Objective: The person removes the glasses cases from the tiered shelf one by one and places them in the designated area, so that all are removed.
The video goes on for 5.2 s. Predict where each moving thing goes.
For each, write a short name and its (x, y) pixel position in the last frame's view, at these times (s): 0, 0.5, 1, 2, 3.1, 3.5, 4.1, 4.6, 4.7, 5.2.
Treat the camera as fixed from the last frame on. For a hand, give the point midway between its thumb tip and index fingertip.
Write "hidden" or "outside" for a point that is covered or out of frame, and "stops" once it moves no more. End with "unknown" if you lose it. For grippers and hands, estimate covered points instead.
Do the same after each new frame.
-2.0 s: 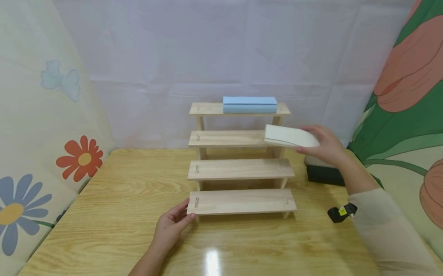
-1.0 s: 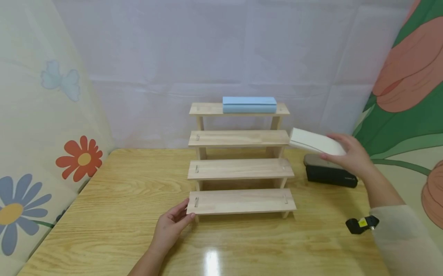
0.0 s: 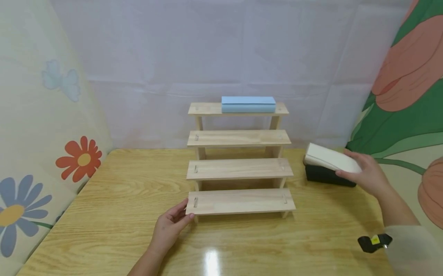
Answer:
white glasses case: (333, 160) (335, 172) (335, 181) (333, 192) (333, 193) (335, 194) (337, 191) (336, 188) (336, 188) (335, 185)
right hand: (323, 161) (326, 173) (326, 182) (323, 192) (322, 194) (327, 194) (338, 189) stops

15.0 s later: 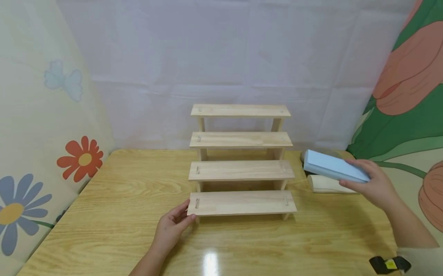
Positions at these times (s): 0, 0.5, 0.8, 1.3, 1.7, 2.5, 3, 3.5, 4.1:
light blue glasses case: (335, 167) (341, 183) (342, 190) (342, 199) (341, 204) (339, 205) (339, 205) (341, 204) hidden
right hand: (326, 169) (331, 183) (333, 192) (333, 200) (331, 203) (328, 205) (328, 205) (333, 202) unknown

